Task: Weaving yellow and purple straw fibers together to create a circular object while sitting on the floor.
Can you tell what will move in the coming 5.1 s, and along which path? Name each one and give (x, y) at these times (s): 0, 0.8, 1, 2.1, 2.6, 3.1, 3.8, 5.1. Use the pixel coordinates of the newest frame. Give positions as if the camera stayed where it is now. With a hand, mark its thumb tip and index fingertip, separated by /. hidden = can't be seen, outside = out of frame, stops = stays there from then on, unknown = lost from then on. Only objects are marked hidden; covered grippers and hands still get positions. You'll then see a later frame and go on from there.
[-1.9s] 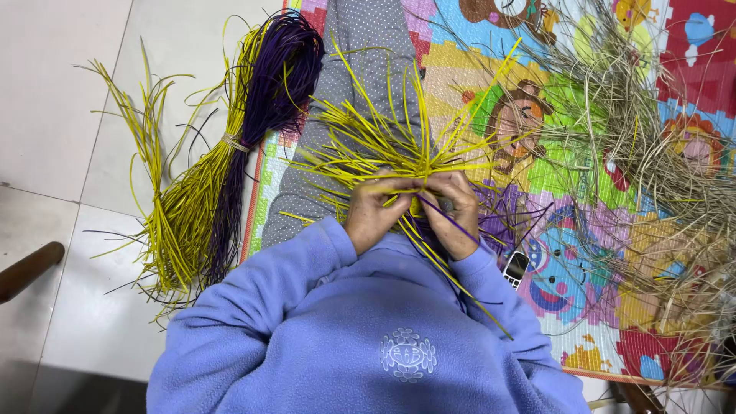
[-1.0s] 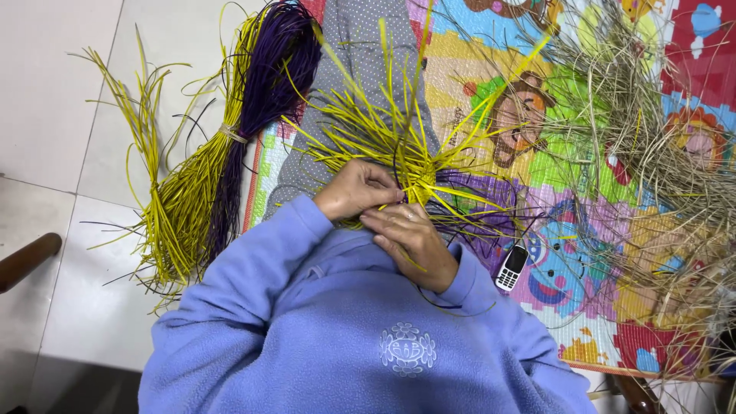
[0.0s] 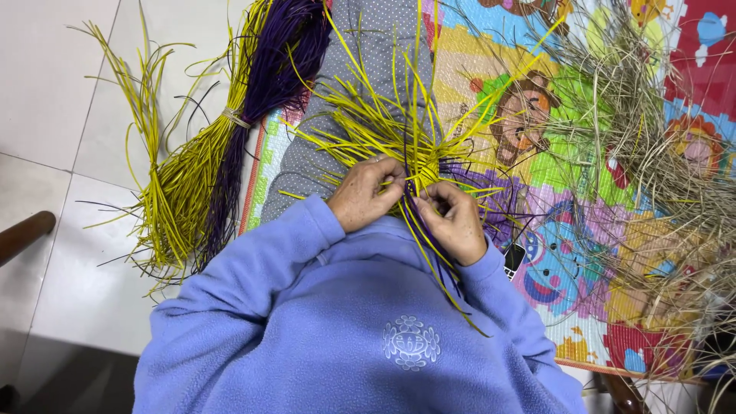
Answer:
left hand: (397, 186)/(398, 184) (400, 185)/(404, 183) (399, 186)/(404, 185) (403, 184)/(403, 179) (408, 192)/(409, 190) (412, 182)/(408, 187) (414, 188)/(411, 189) (416, 179)/(411, 182)
right hand: (417, 206)/(421, 203) (442, 190)/(452, 168) (420, 187)/(419, 173) (414, 176)/(413, 175) (420, 181)/(420, 178) (423, 175)/(419, 170) (427, 176)/(420, 175) (426, 167)/(428, 161)

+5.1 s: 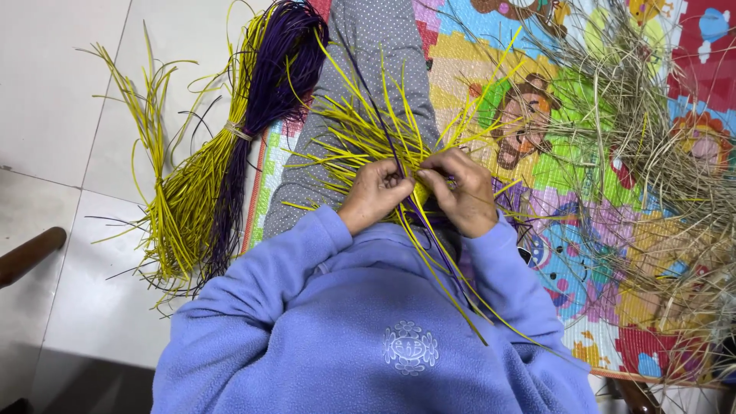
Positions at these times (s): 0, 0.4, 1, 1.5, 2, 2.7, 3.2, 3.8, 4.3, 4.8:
left hand: (412, 183)/(408, 187) (416, 183)/(414, 183) (418, 190)/(412, 189) (410, 177)/(407, 182) (397, 183)/(390, 195) (395, 194)/(394, 193) (395, 195)/(396, 194) (400, 195)/(399, 195) (397, 185)/(397, 180) (401, 189)/(407, 190)
right hand: (421, 171)/(423, 166) (425, 196)/(433, 190) (429, 188)/(423, 176) (445, 177)/(447, 171) (379, 232)/(361, 224) (402, 226)/(390, 214) (423, 197)/(425, 178) (412, 186)/(412, 188) (410, 180)/(410, 178) (415, 194)/(412, 195)

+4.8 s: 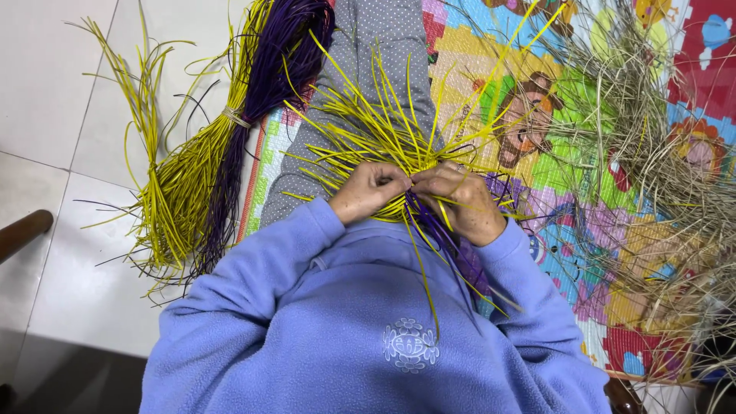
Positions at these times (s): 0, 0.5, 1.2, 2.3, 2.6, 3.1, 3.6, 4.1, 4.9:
left hand: (403, 187)/(409, 187) (406, 183)/(401, 194) (405, 185)/(408, 186) (405, 179)/(404, 187) (409, 182)/(405, 190) (411, 182)/(411, 188) (421, 177)/(408, 176) (416, 185)/(419, 175) (403, 178)/(393, 189)
right hand: (417, 193)/(415, 193) (416, 172)/(418, 167) (424, 184)/(419, 181) (418, 192)/(416, 191) (427, 190)/(421, 191) (503, 157)/(517, 148) (428, 191)/(429, 185) (424, 184)/(425, 172) (377, 233)/(363, 226)

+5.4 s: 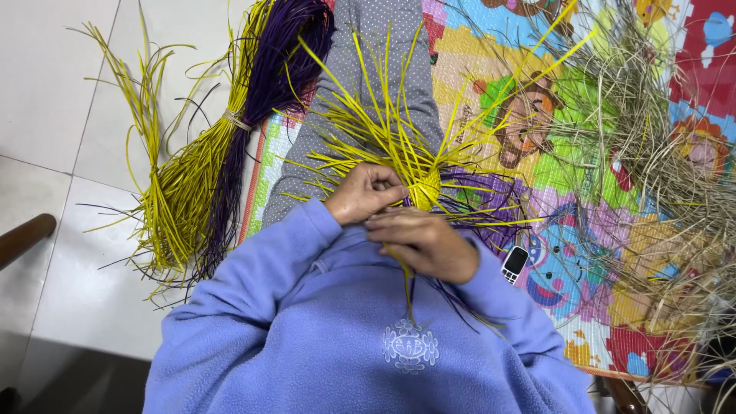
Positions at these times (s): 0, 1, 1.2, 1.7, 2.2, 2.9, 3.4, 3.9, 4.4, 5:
yellow and purple woven straw piece: (421, 189) (413, 186) (414, 186) (414, 182) (417, 184) (418, 183) (419, 175) (429, 174) (434, 170) (430, 162)
left hand: (401, 196)/(403, 194) (403, 194)/(405, 191) (404, 193)/(404, 193) (399, 183)/(406, 183) (409, 185)/(406, 190) (413, 191)/(406, 189) (414, 189)/(413, 184) (421, 182)/(421, 179) (426, 168)/(416, 175) (421, 168)/(418, 168)
right hand: (381, 247)/(369, 239) (415, 191)/(414, 183) (415, 183)/(422, 186) (419, 185)/(414, 180) (415, 171)/(415, 167) (417, 170)/(413, 170) (425, 177)/(427, 170) (437, 182)/(440, 179) (442, 183)/(442, 183) (440, 160)/(434, 159)

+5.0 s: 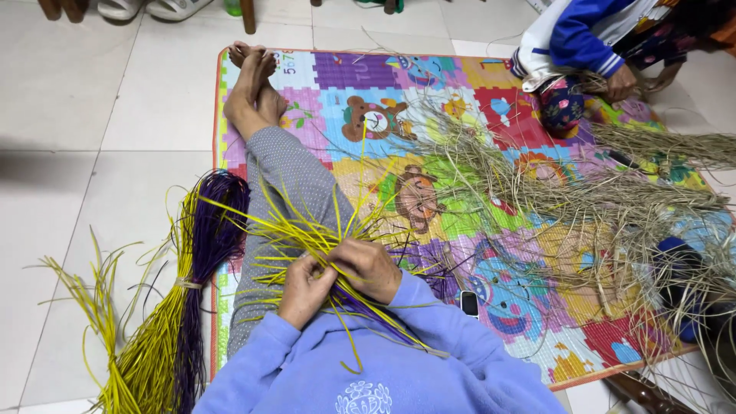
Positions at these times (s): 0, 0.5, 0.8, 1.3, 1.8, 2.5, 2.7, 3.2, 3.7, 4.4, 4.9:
yellow and purple woven straw piece: (333, 265) (338, 263) (332, 263) (331, 264) (332, 271) (315, 260) (321, 261) (323, 275) (321, 280) (339, 268) (339, 268)
single purple straw strand: hidden hidden hidden hidden hidden hidden hidden (394, 262) (382, 267) (436, 246) (419, 249)
left hand: (332, 272)/(330, 273) (331, 263)/(330, 266) (335, 267)/(326, 270) (326, 263)/(327, 268) (327, 269)/(314, 281) (301, 253)/(297, 264) (304, 256)/(299, 265) (314, 272)/(305, 283) (310, 280)/(303, 286) (295, 254)/(292, 250) (402, 268)/(411, 253)
right hand: (336, 260)/(330, 261) (344, 260)/(342, 257) (333, 253)/(328, 251) (348, 290)/(345, 288) (346, 313)/(359, 306) (508, 303)/(515, 305) (479, 299)/(480, 298) (389, 255)/(388, 253) (384, 274)/(384, 270) (445, 246)/(448, 245) (420, 265)/(419, 266)

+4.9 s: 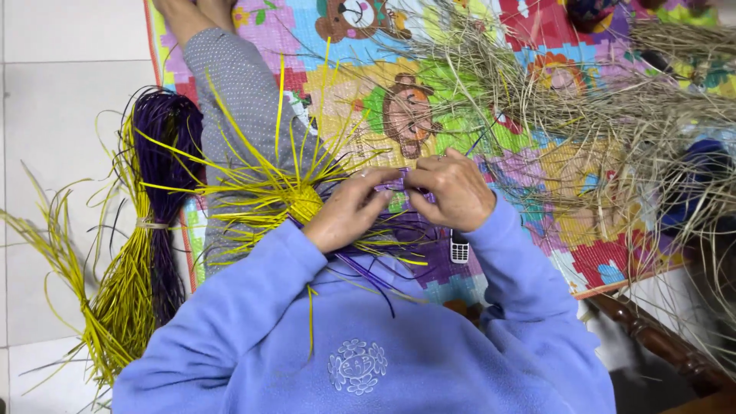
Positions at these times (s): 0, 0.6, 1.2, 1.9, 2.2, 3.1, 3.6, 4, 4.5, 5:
yellow and purple woven straw piece: (304, 205) (288, 217) (198, 257) stops
tied bundle of yellow and purple straw: (154, 225) (154, 225) (154, 225) (154, 225) (154, 225) (155, 209) (150, 260) (149, 271) (163, 268) (166, 269)
left hand: (387, 195)/(399, 176) (365, 250)/(367, 205) (25, 319)/outside (57, 270)/(56, 282) (91, 273)/(72, 270) (178, 194)/(144, 188) (178, 226)/(162, 232) (170, 237)/(163, 240) (177, 238)/(171, 238) (177, 241)/(173, 239)
right hand: (411, 190)/(411, 190) (461, 164)/(463, 162) (442, 175)/(444, 161) (403, 194)/(402, 184) (391, 192)/(390, 183) (385, 239)/(384, 219) (259, 197)/(251, 194) (216, 187)/(196, 183) (226, 203)/(215, 193) (228, 208)/(216, 204)

